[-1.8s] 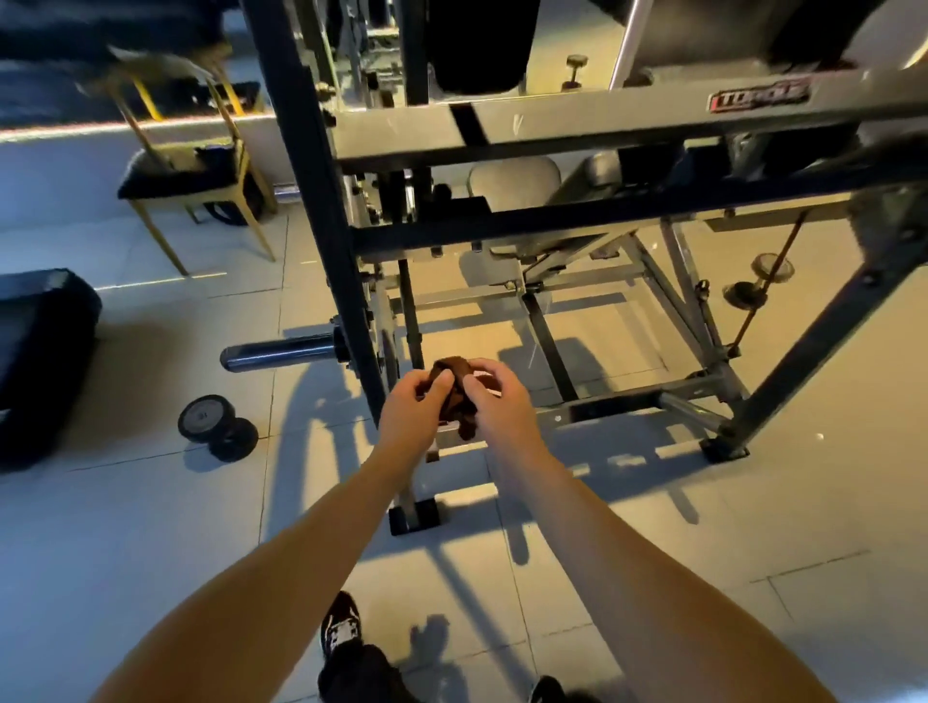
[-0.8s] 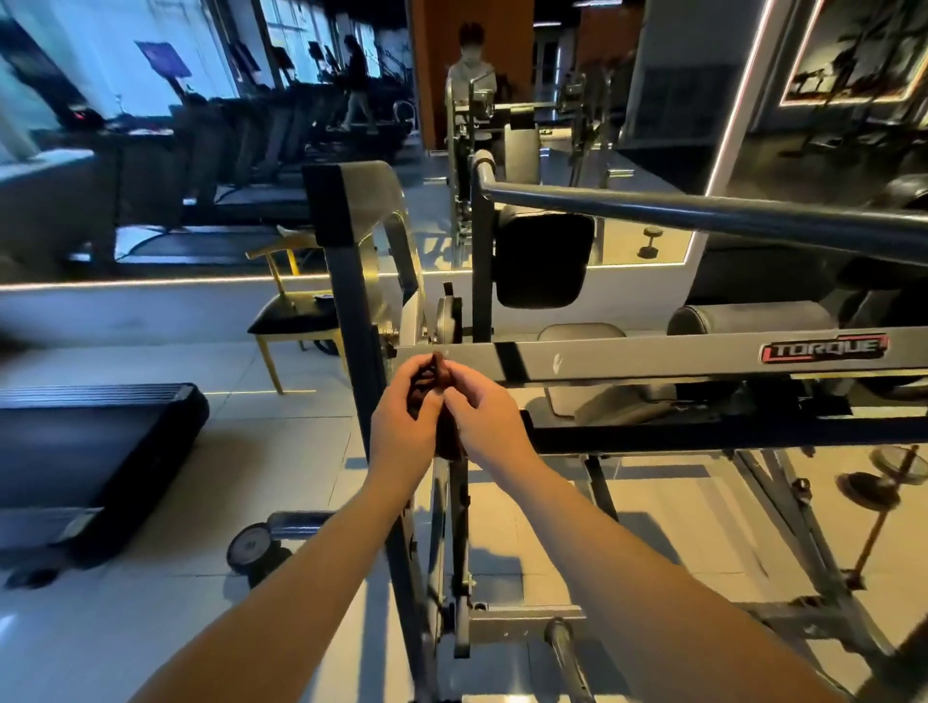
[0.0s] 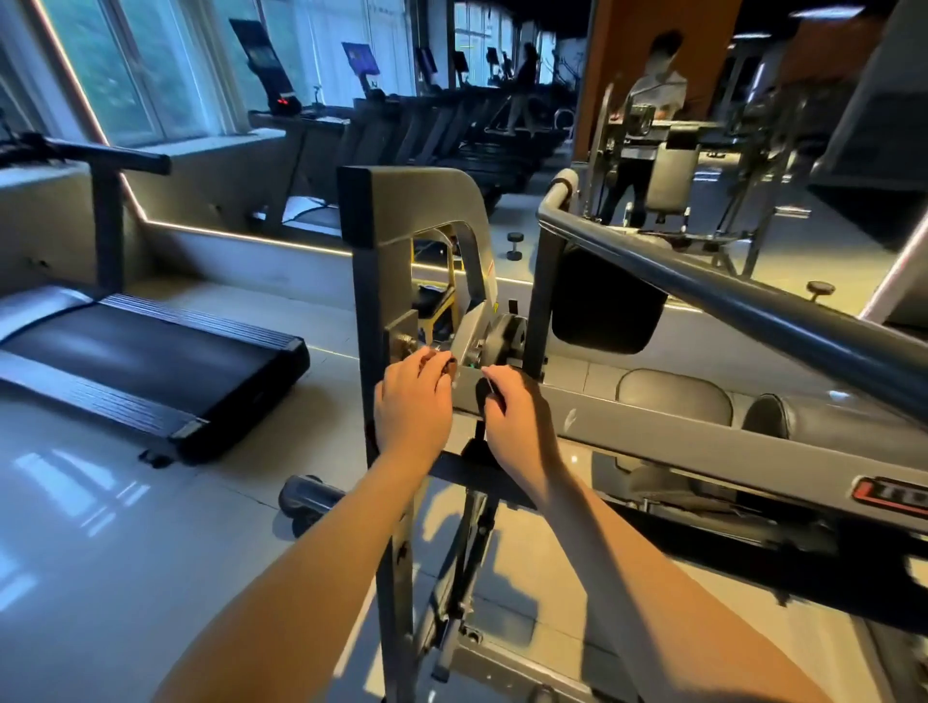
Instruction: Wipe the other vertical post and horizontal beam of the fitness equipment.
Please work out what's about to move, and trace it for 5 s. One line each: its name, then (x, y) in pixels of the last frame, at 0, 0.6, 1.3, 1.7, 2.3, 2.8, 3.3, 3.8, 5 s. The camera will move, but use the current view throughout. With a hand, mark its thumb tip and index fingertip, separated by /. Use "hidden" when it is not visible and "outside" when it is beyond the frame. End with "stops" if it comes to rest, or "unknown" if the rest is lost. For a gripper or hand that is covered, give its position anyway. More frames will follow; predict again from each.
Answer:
reddish-brown cleaning cloth: (447, 367) (469, 386) (450, 378) (445, 377) (448, 380) (521, 395) (548, 414) (565, 422) (609, 442)
left hand: (441, 374)/(442, 354) (462, 394)/(460, 366) (444, 391)/(441, 359) (438, 390)/(438, 356) (440, 388)/(439, 358) (508, 420)/(511, 385) (531, 429)/(531, 398) (553, 434)/(551, 399) (595, 460)/(612, 415)
right hand: (492, 390)/(478, 370) (484, 400)/(481, 368) (484, 401)/(484, 367) (481, 411)/(484, 372) (491, 424)/(497, 383) (588, 438)/(598, 404) (601, 450)/(614, 414) (605, 456)/(616, 420) (620, 457)/(620, 427)

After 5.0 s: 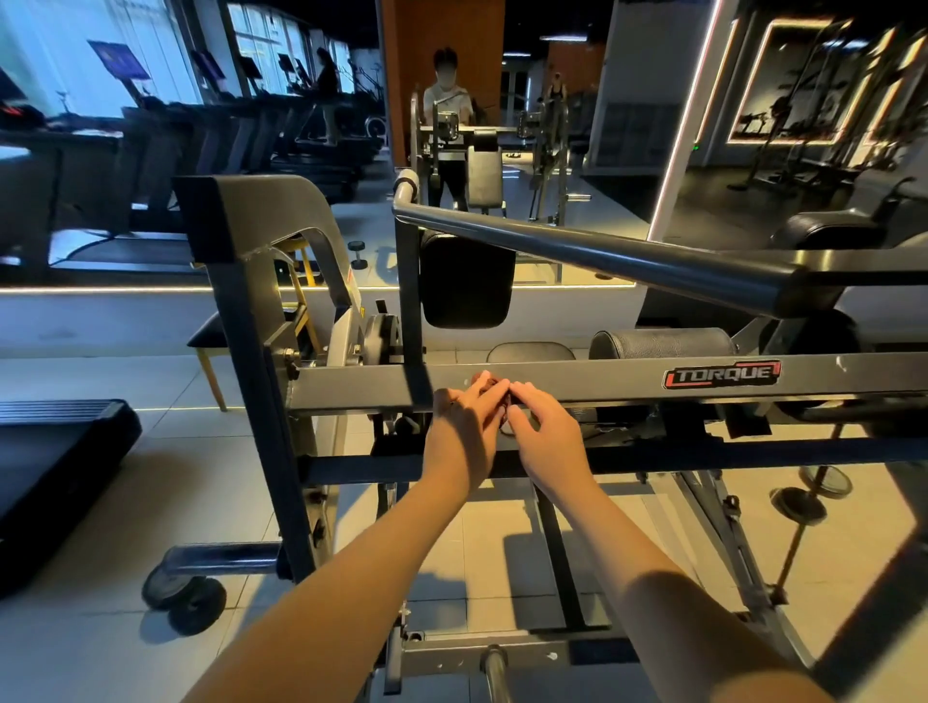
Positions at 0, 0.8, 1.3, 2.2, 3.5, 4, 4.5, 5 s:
reddish-brown cleaning cloth: (502, 397) (434, 394) (439, 422) (468, 392) (475, 382) (505, 368) (549, 381) (647, 379)
left hand: (495, 416)/(499, 374) (422, 412)/(431, 389) (419, 417)/(428, 392) (404, 423)/(414, 397) (476, 419)/(472, 395) (448, 420)/(449, 396) (500, 431)/(495, 398) (601, 425)/(594, 388)
right hand: (515, 404)/(508, 382) (433, 401)/(433, 382) (426, 413)/(441, 389) (454, 396)/(474, 363) (484, 395)/(468, 365) (502, 372)/(501, 341) (561, 400)/(559, 368) (662, 392)/(657, 362)

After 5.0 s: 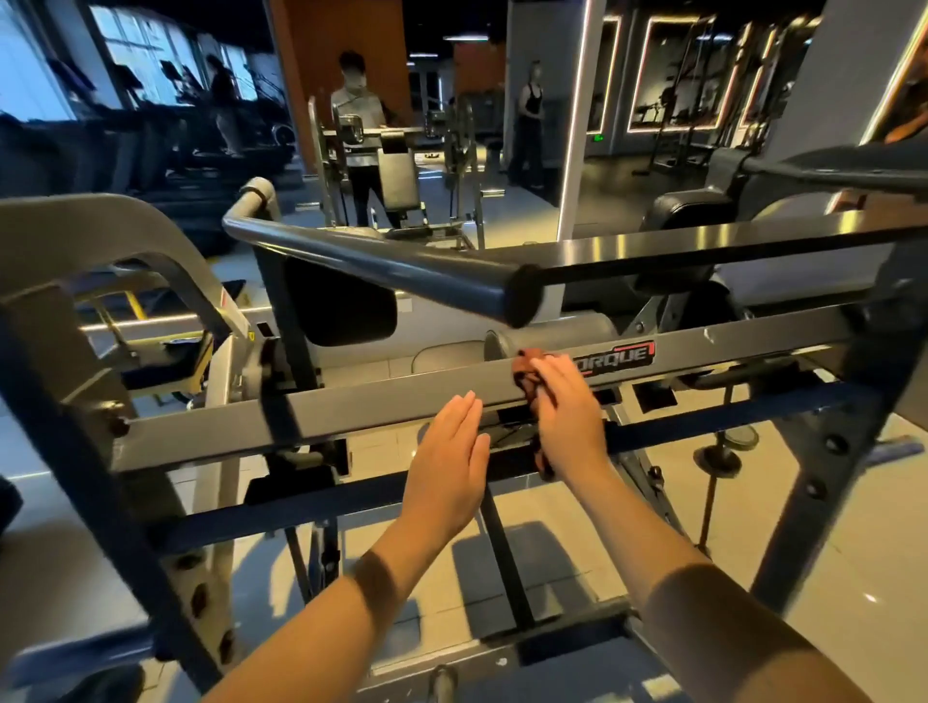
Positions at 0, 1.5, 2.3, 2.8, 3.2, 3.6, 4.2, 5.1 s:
reddish-brown cleaning cloth: (529, 377) (705, 411) (787, 403) (766, 378) (719, 327) (739, 319) (712, 335) (786, 335)
left hand: (482, 433)/(475, 394) (658, 364)/(668, 362) (756, 383)/(750, 377) (742, 352)/(748, 342) (706, 362)/(693, 335) (704, 372)/(689, 341) (707, 369)/(688, 342) (774, 365)/(746, 337)
right hand: (544, 388)/(537, 358) (739, 394)/(732, 370) (818, 360)/(794, 350) (775, 351)/(769, 341) (723, 340)/(707, 324) (734, 340)/(722, 318) (722, 363)/(708, 340) (795, 355)/(780, 329)

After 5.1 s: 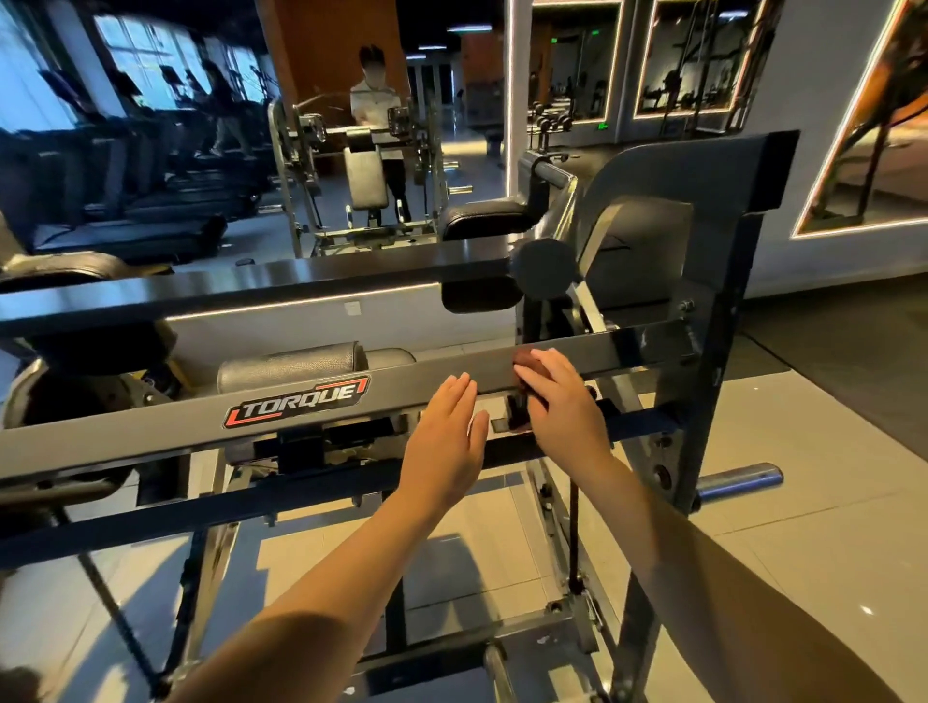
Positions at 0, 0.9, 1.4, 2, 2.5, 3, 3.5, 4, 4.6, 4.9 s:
reddish-brown cleaning cloth: (528, 368) (633, 346) (629, 336) (627, 333) (507, 358) (398, 367) (423, 358) (342, 427) (377, 459) (389, 496)
left hand: (481, 407)/(470, 372) (599, 387)/(587, 356) (590, 390)/(577, 363) (586, 391)/(575, 363) (492, 416)/(479, 381) (404, 426)/(395, 391) (358, 438)/(352, 402) (330, 462)/(331, 422) (353, 437)/(354, 425) (336, 454)/(353, 465)
right hand: (533, 391)/(524, 361) (642, 366)/(635, 335) (631, 363)/(621, 335) (617, 356)/(619, 327) (525, 368)/(507, 342) (407, 403)/(388, 370) (424, 382)/(417, 351) (345, 426)/(330, 399) (413, 411)/(427, 395) (456, 443)/(447, 420)

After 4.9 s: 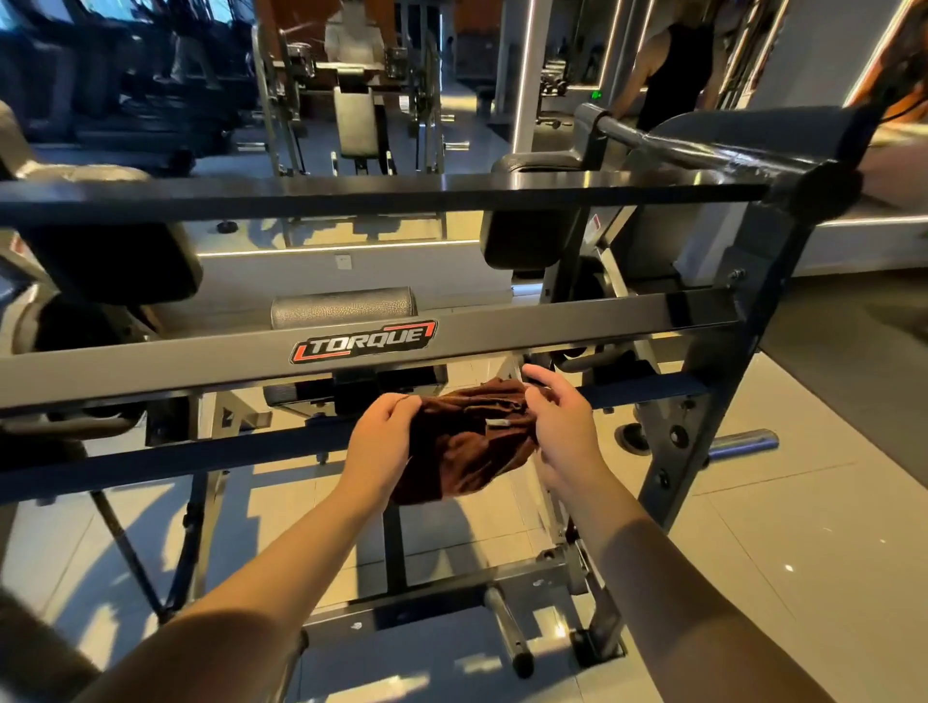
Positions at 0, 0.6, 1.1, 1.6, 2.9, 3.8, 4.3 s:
reddish-brown cleaning cloth: (464, 438) (497, 455) (504, 458) (495, 462) (521, 319) (227, 347) (143, 349)
left hand: (414, 394)/(429, 407) (469, 399)/(478, 398) (498, 453)/(491, 407) (481, 419)/(475, 423) (425, 378)/(416, 341) (176, 420)/(165, 379) (47, 433)/(28, 400)
right hand: (529, 391)/(519, 368) (516, 447)/(526, 383) (553, 425)/(528, 406) (559, 395)/(540, 393) (515, 329)/(511, 302) (194, 386)/(168, 364) (92, 380)/(68, 355)

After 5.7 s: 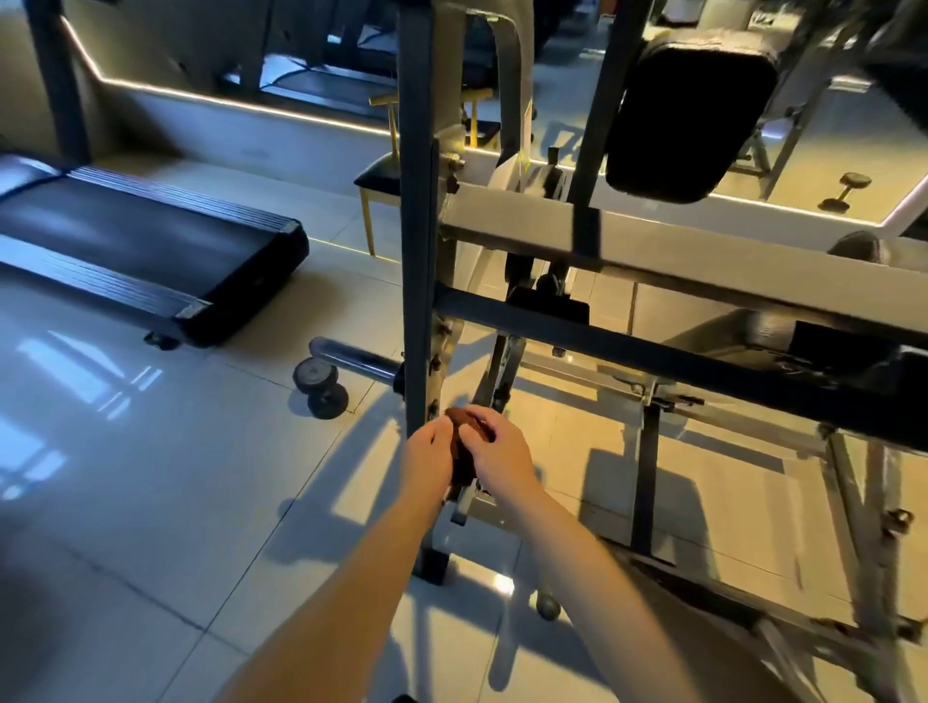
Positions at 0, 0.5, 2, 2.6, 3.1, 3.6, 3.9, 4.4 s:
reddish-brown cleaning cloth: (463, 438) (456, 497) (458, 527) (503, 522) (509, 525) (514, 529) (499, 519) (508, 519)
left hand: (443, 416)/(456, 418) (424, 487)/(424, 468) (459, 533)/(462, 521) (490, 539)/(501, 534) (500, 549)/(508, 540) stops
right hand: (466, 422)/(459, 407) (459, 487)/(456, 478) (473, 531)/(467, 523) (520, 540)/(525, 521) (522, 544)/(530, 527) stops

